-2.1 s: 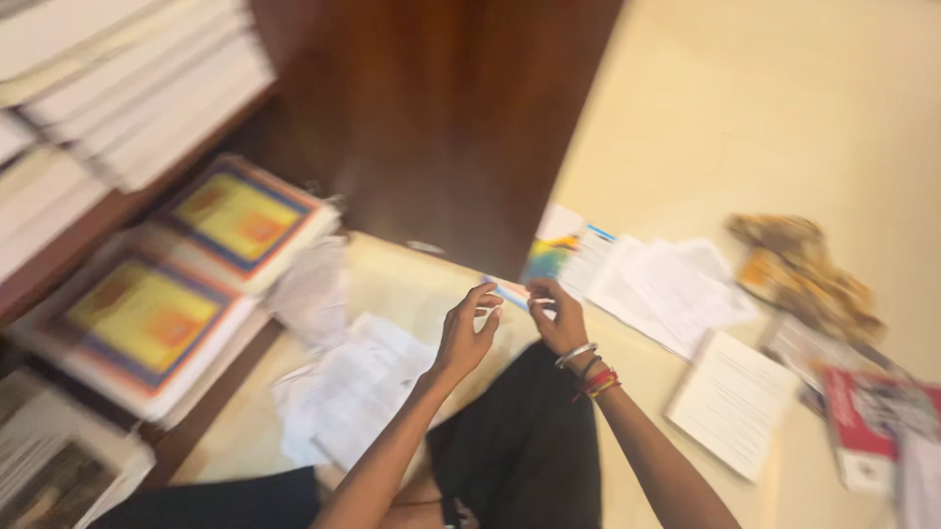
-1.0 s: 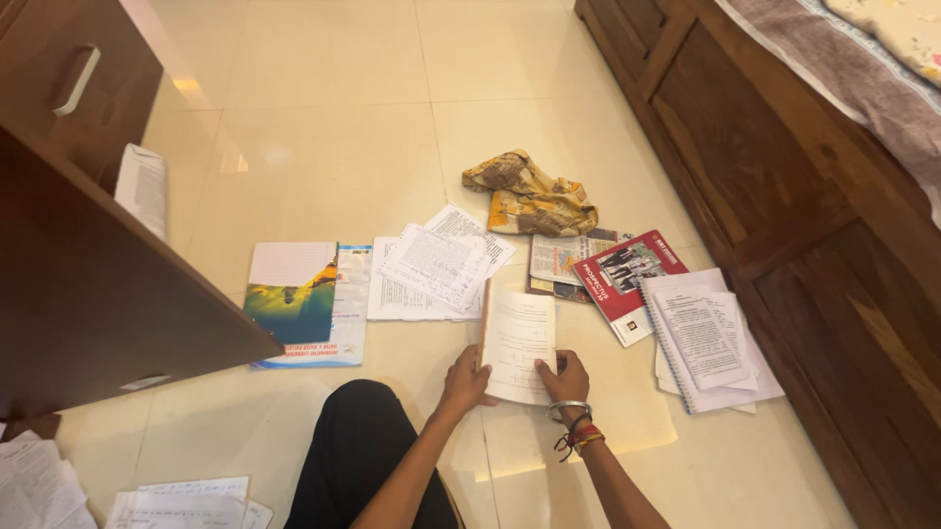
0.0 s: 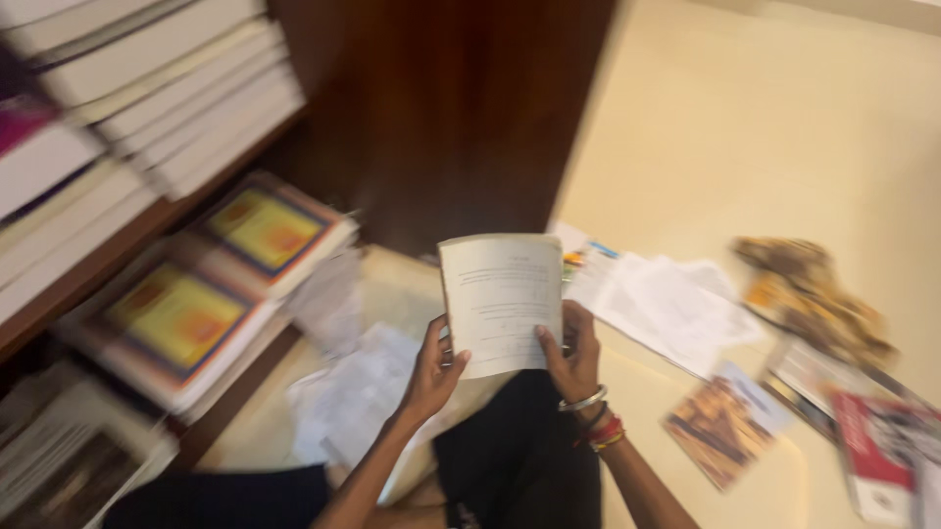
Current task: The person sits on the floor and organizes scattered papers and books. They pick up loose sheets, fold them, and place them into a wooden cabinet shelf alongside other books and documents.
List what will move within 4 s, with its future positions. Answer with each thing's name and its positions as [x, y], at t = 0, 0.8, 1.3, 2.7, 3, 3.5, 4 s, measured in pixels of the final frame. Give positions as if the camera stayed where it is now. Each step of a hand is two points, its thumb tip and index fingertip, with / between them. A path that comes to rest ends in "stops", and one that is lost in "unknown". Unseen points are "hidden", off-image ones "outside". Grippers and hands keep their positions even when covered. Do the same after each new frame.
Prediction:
coverless off-white book: [503, 303] [273, 230] [264, 227] [281, 190] stops
white brochure with blue borders: [591, 270] [591, 270] [591, 270] [540, 293] [538, 294] [567, 269] [589, 265]
teal, yellow and white booklet: [569, 253] [569, 253] [569, 253] [569, 253] [569, 253] [527, 240] [537, 228]
left hand: [468, 353]/[455, 313] [322, 281]/[297, 269] [322, 281]/[297, 273] [505, 339]/[487, 314] [495, 335]/[480, 316] [518, 312]/[496, 294] [514, 309]/[518, 290]
right hand: [541, 325]/[560, 301] [382, 225]/[379, 219] [361, 220]/[375, 212] [567, 353]/[567, 351] [530, 329]/[534, 344] [591, 320]/[598, 300] [597, 339]/[605, 316]

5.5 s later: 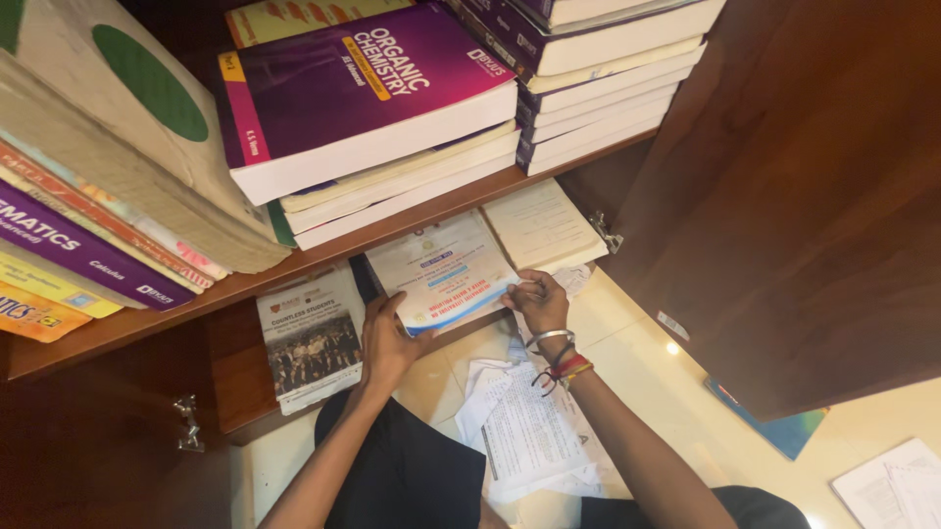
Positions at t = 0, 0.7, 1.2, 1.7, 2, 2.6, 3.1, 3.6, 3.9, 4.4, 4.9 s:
white brochure with blue borders: [444, 270] [370, 233] [370, 233] [370, 233] [370, 233] [370, 233] [370, 233] [370, 233] [370, 233] [370, 233] hidden
red and white prospectus: outside outside outside outside outside outside outside [728, 391] [612, 310] [505, 272] [494, 240]
left hand: [432, 334]/[401, 294] [544, 359]/[546, 337] [709, 524]/[723, 496] outside/[709, 528] outside/[702, 526] [679, 524]/[696, 499] [691, 447]/[697, 445] [577, 377]/[577, 341] [527, 336]/[510, 303] [457, 296]/[442, 279] [461, 314]/[433, 300]
right hand: [513, 289]/[519, 276] [663, 349]/[638, 348] outside outside outside outside outside [670, 405]/[688, 369] [616, 346]/[625, 307] [549, 295]/[546, 275] [530, 270]/[542, 257]

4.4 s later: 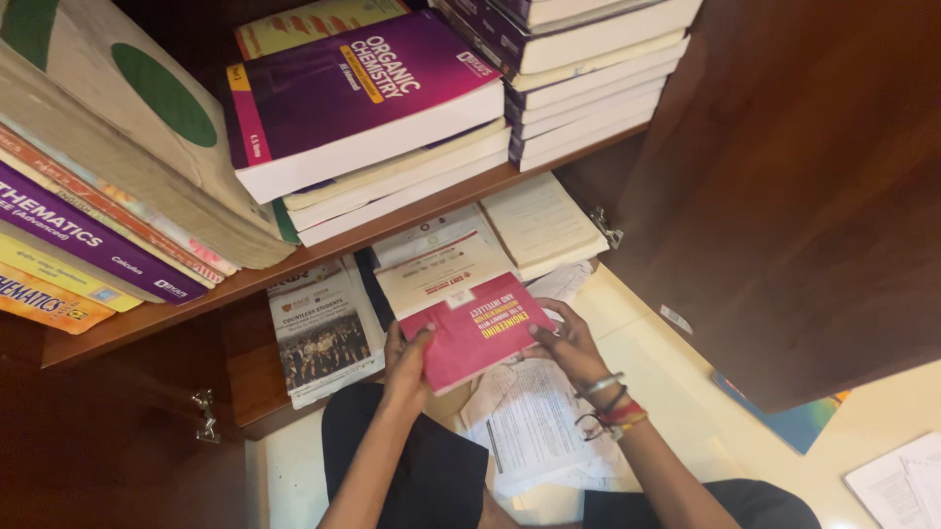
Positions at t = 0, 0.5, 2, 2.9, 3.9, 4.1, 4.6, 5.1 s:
red and white prospectus: [462, 310] [455, 272] [470, 216] stops
Mandu booklet: outside outside outside outside [647, 312] [546, 270] [405, 266] [383, 292]
left hand: [432, 327]/[419, 308] [437, 345]/[410, 329] [706, 426]/[711, 373] outside [576, 344]/[571, 303] [519, 314]/[518, 275] [392, 295]/[388, 266] [368, 323]/[361, 298]
right hand: [531, 327]/[531, 304] [516, 297]/[531, 282] [751, 446]/[770, 428] outside [649, 357]/[648, 343] [581, 324]/[586, 293] [449, 286]/[447, 266] [421, 313]/[422, 288]

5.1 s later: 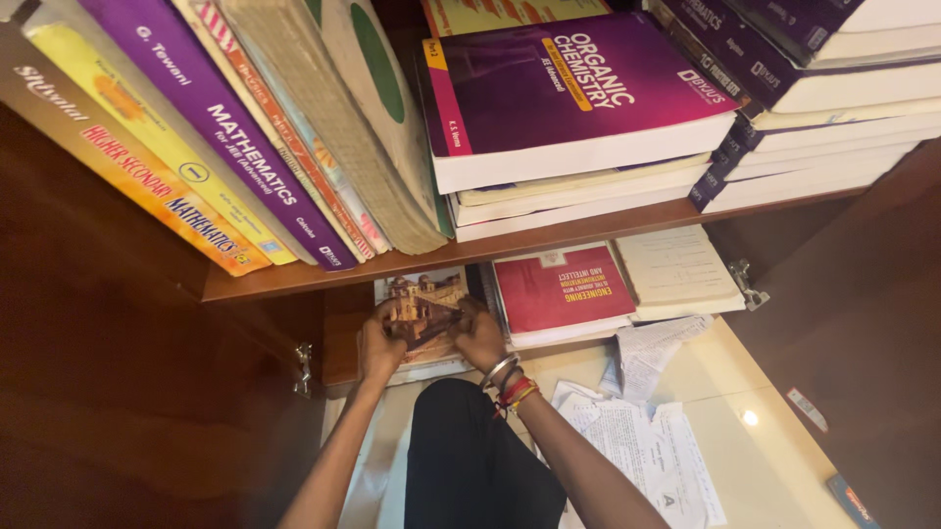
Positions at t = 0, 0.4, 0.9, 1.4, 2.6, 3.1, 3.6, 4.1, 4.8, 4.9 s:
white spiral-bound file: outside outside outside outside outside outside outside outside [696, 429] [660, 390]
left hand: [399, 331]/[397, 303] [430, 325]/[408, 285] [574, 376]/[574, 313] outside/[819, 524] outside outside outside outside [593, 409]/[585, 388] [569, 388]/[561, 370]
right hand: [456, 331]/[461, 303] [460, 340]/[459, 299] [617, 373]/[643, 335] outside outside outside outside outside [718, 476]/[732, 453] [684, 452]/[695, 423]

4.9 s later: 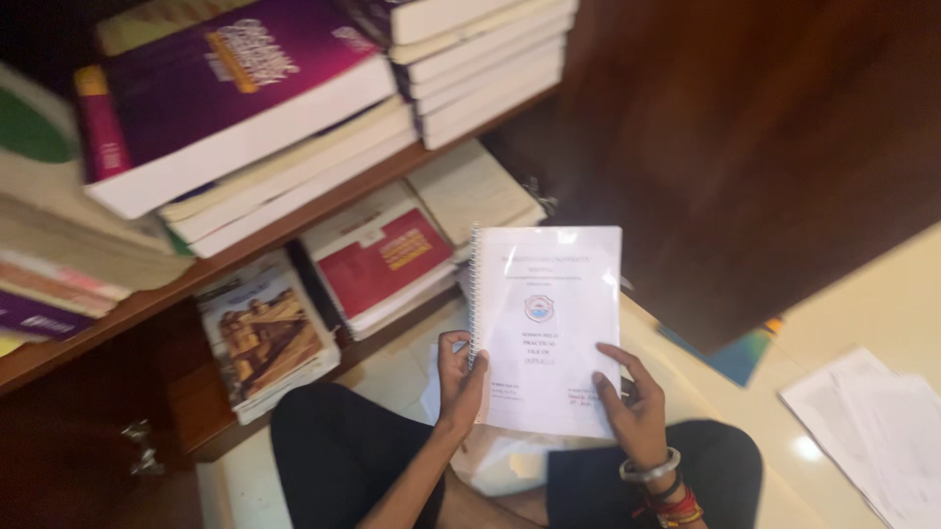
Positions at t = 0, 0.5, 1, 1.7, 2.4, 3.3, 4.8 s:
white spiral-bound file: [545, 331] [416, 261] [403, 232] [490, 277] stops
small bundle of printed sheets: outside outside outside outside outside outside [666, 371]
left hand: [484, 354]/[472, 339] [402, 299]/[385, 288] [404, 313]/[377, 294] [563, 382]/[558, 364] outside outside [589, 384]/[602, 354]
right hand: [594, 378]/[597, 348] [498, 286]/[492, 275] [489, 257]/[496, 239] [686, 387]/[679, 373] outside outside [645, 359]/[649, 354]

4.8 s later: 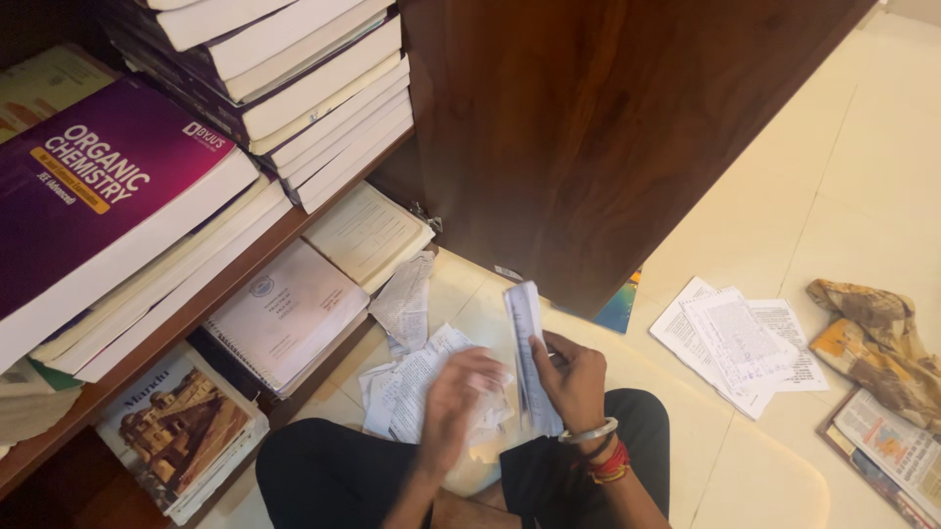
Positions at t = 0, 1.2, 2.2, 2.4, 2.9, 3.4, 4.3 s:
small bundle of printed sheets: [532, 357] [408, 383] [248, 391] [239, 392] [293, 375] stops
handwritten paper sheet: [738, 342] [738, 342] [738, 342] [738, 342] [738, 342] [738, 342] [692, 369]
left hand: [479, 384]/[491, 349] [427, 367]/[419, 340] [317, 419]/[265, 402] [311, 416]/[268, 400] [419, 351]/[414, 332] [604, 393]/[604, 370] [626, 430]/[610, 396]
right hand: [534, 341]/[539, 334] [496, 366]/[485, 361] [340, 379]/[343, 357] [336, 387]/[336, 364] [488, 337]/[488, 315] [654, 410]/[652, 404] [681, 397]/[702, 390]

